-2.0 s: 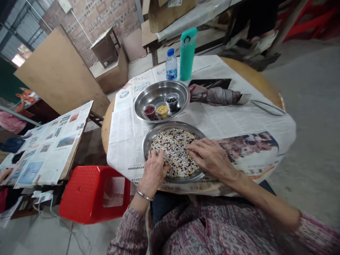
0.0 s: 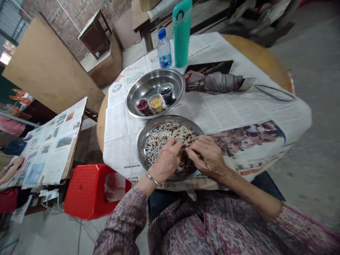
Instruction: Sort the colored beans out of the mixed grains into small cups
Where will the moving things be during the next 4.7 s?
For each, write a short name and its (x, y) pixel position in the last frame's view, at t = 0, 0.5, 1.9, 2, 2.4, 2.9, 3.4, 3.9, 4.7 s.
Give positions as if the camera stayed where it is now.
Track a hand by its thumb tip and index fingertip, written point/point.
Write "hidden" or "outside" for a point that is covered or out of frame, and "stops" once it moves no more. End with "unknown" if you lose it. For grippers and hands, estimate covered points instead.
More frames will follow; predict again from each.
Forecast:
left hand: (178, 151)/(184, 150) (190, 163)/(196, 153) (171, 167)/(162, 148) (175, 168)/(171, 154) (171, 136)/(168, 130) (189, 160)/(189, 154) (178, 148)/(175, 136) (171, 167)/(173, 166) (157, 153)/(160, 152)
right hand: (187, 148)/(192, 157) (195, 147)/(197, 158) (190, 148)/(197, 159) (190, 148)/(197, 159) (190, 148)/(197, 159) (195, 148)/(198, 159) (192, 147)/(198, 159) (191, 147)/(197, 159) (190, 148)/(195, 158)

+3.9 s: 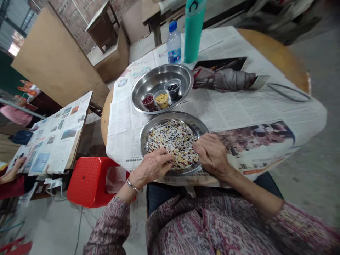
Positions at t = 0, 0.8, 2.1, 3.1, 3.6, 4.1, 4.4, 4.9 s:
steel plate of mixed grains: (174, 143) (174, 143) (174, 143) (183, 149) (189, 157) (176, 159) (187, 156) (182, 158)
left hand: (172, 162)/(174, 161) (159, 148)/(162, 148) (168, 129)/(174, 126) (152, 149)/(143, 135) (150, 157)/(142, 141) (146, 156)/(138, 142) (151, 153)/(143, 140) unknown
right hand: (194, 143)/(199, 155) (193, 143)/(197, 154) (193, 143)/(199, 155) (207, 131)/(207, 128) (209, 138)/(206, 133) (204, 140)/(203, 132) (209, 138)/(208, 132) (205, 139)/(203, 131)

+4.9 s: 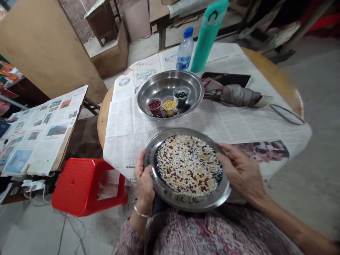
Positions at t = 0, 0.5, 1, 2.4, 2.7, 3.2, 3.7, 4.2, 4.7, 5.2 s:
steel plate of mixed grains: (187, 168) (177, 167) (179, 158) (177, 154) stops
right hand: (215, 151)/(211, 142) (211, 150)/(207, 142) (207, 144)/(205, 137) (202, 144)/(201, 135) (201, 144)/(201, 135) (201, 144)/(201, 135) (202, 144)/(201, 135) (202, 143)/(200, 134) stops

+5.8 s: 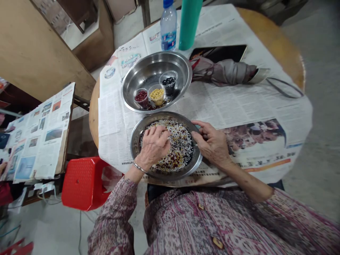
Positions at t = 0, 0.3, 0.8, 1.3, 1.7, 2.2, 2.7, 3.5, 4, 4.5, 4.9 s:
left hand: (168, 140)/(171, 136) (185, 144)/(187, 141) (179, 139)/(182, 134) (158, 136)/(158, 136) (168, 142)/(168, 138) (162, 149)/(160, 150) (165, 136)/(169, 132) (181, 139)/(187, 137) (165, 148)/(168, 148) (173, 151)/(173, 153) (157, 141)/(159, 141)

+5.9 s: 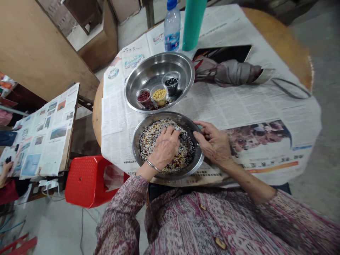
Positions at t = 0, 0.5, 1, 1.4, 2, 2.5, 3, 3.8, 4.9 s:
left hand: (178, 138)/(180, 136) (184, 145)/(189, 145) (174, 128)/(178, 126) (157, 131)/(158, 130) (179, 129)/(183, 127) (182, 128)/(184, 128) (169, 141)/(171, 142) (181, 131)/(184, 130) (180, 142)/(186, 143)

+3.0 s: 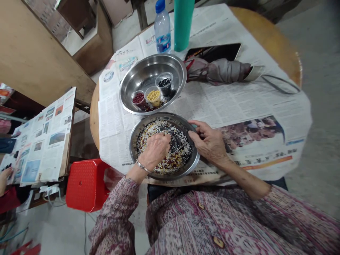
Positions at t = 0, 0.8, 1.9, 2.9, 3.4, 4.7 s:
left hand: (165, 141)/(168, 143) (176, 131)/(180, 130) (176, 143)/(182, 143) (182, 154)/(188, 156) (178, 159)/(181, 159) (164, 152)/(165, 151)

